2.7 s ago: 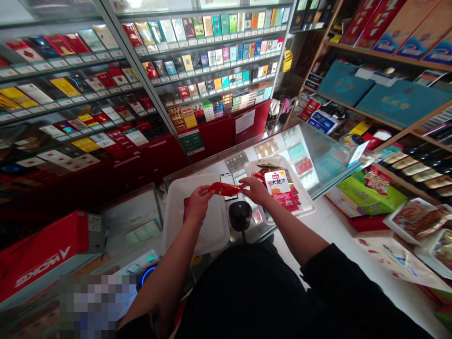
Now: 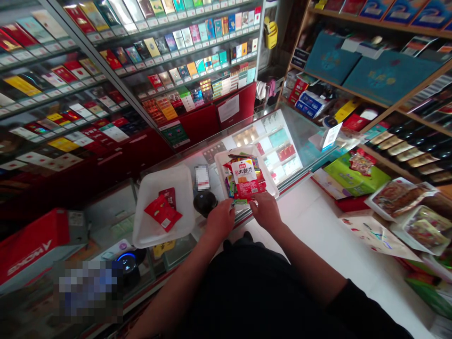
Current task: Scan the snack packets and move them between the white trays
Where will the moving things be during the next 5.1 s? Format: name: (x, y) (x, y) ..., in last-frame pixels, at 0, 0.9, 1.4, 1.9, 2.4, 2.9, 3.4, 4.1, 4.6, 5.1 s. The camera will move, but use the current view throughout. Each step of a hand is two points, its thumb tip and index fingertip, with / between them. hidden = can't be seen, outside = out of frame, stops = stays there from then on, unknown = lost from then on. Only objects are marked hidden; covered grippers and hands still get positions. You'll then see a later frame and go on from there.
small green snack packet: (241, 202) (233, 194) (210, 195) (203, 193) (203, 191) (201, 189) (199, 183) (199, 186) (191, 185) (166, 202)
left hand: (234, 210)/(236, 201) (224, 203)/(225, 194) (193, 195)/(196, 199) (183, 196)/(183, 200) (184, 198)/(181, 194) (185, 195)/(184, 193) (185, 196)/(182, 184) unknown
right hand: (252, 202)/(250, 199) (242, 194)/(241, 193) (213, 197)/(213, 198) (203, 194)/(207, 192) (202, 194)/(208, 187) (202, 191)/(204, 187) (205, 185)/(203, 179) (205, 193)/(203, 186) (196, 193)/(194, 185) (165, 202)/(163, 188)

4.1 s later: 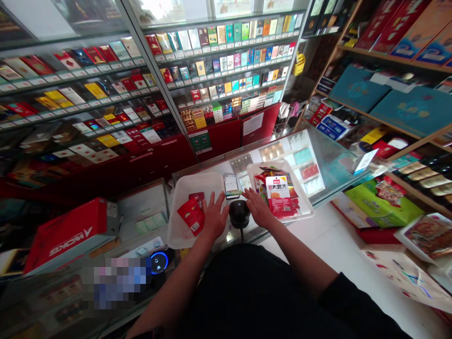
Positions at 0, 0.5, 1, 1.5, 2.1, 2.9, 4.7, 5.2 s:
small green snack packet: (234, 193) (227, 191) (205, 204) (209, 202) (213, 199) (213, 199) hidden hidden
white and red snack packet: (278, 192) (278, 192) (278, 192) (278, 192) (280, 192) (283, 192) (240, 183) (237, 182)
right hand: (247, 200)/(241, 193) (239, 199)/(234, 191) (212, 204)/(210, 190) (240, 198)/(239, 184) (289, 194)/(291, 184) (293, 189)/(290, 192) unknown

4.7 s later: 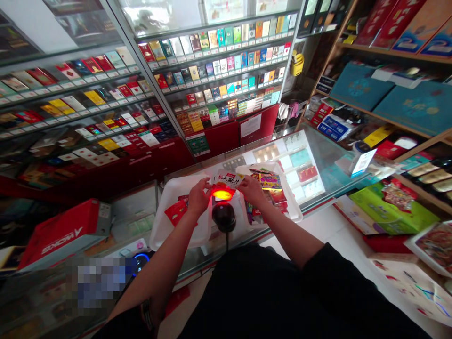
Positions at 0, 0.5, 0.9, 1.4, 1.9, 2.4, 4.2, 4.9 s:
white and red snack packet: (225, 186) (222, 185) (211, 186) (187, 198) (181, 210) (189, 211) stops
left hand: (211, 189)/(209, 179) (207, 189)/(205, 179) (194, 191)/(192, 182) (171, 205)/(169, 198) (165, 213)/(163, 209) (184, 201)/(183, 197) (276, 189)/(279, 187) (268, 188)/(265, 184)

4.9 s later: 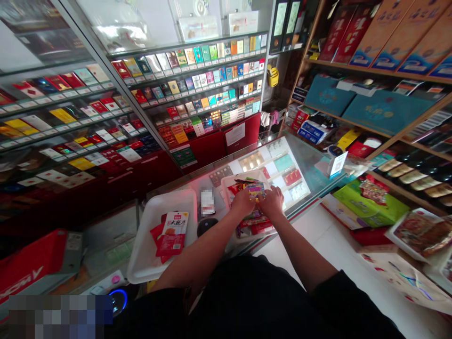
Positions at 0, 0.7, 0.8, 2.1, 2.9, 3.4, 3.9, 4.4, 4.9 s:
yellow and pink snack packet: (256, 191) (253, 192) (251, 192) (230, 192) (222, 192) (214, 200) (214, 204) (197, 198) (164, 221)
left hand: (254, 198)/(251, 194) (247, 191)/(246, 195) (244, 191)/(244, 194) (219, 194)/(216, 192) (204, 194)/(210, 193) (195, 198)/(205, 200) unknown
right hand: (261, 194)/(262, 193) (266, 193)/(265, 193) (265, 193)/(264, 194) (240, 195)/(240, 189) (233, 195)/(230, 189) (224, 202)/(221, 194) (222, 206)/(221, 193) (205, 208)/(204, 192) (165, 234)/(167, 215)

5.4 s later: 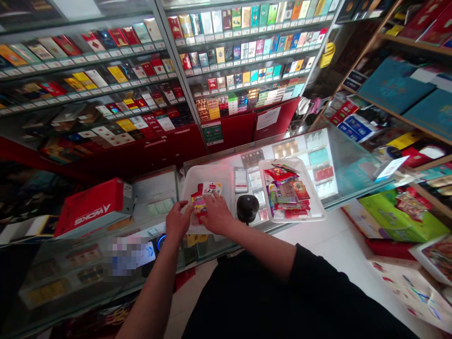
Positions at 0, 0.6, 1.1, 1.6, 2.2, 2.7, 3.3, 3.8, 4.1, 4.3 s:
green and purple snack stick: (284, 203) (284, 203) hidden hidden (286, 196) (278, 191) (259, 188) (256, 184) (253, 183) (251, 183)
left hand: (192, 203)/(189, 202) (232, 195)/(231, 190) (277, 198)/(275, 192) (288, 198)/(288, 195) (286, 198)/(287, 196) (276, 193)/(272, 190) (254, 187)/(249, 185) (249, 184)/(246, 181) stops
right hand: (203, 215)/(203, 198) (239, 205)/(240, 190) (281, 199)/(283, 186) (295, 198)/(289, 190) (293, 199)/(289, 196) (287, 192)/(283, 187) (267, 191)/(268, 183) (265, 186)/(264, 180) (262, 186)/(261, 180) (260, 186)/(260, 179)

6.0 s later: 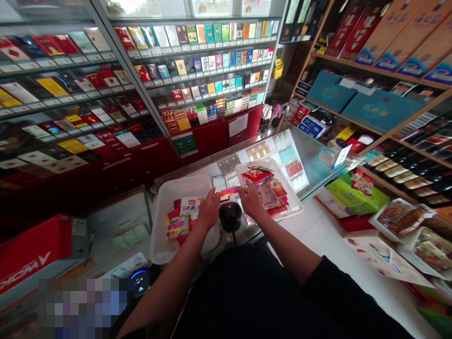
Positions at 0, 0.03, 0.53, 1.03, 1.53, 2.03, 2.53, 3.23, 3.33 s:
green and purple snack stick: (227, 193) (227, 193) (206, 200) (181, 216) hidden hidden hidden hidden hidden
left hand: (217, 193)/(217, 189) (217, 193)/(216, 189) (194, 202)/(198, 198) (168, 223)/(175, 217) (186, 210)/(188, 206) (235, 196)/(234, 190) (257, 192)/(257, 195) (255, 198)/(255, 199) (255, 198)/(256, 198)
right hand: (239, 187)/(235, 189) (239, 187)/(235, 189) (213, 199)/(213, 195) (182, 224)/(188, 211) (195, 214)/(198, 200) (240, 197)/(242, 190) (256, 207)/(254, 198) (254, 204)/(254, 198) (254, 203)/(254, 197)

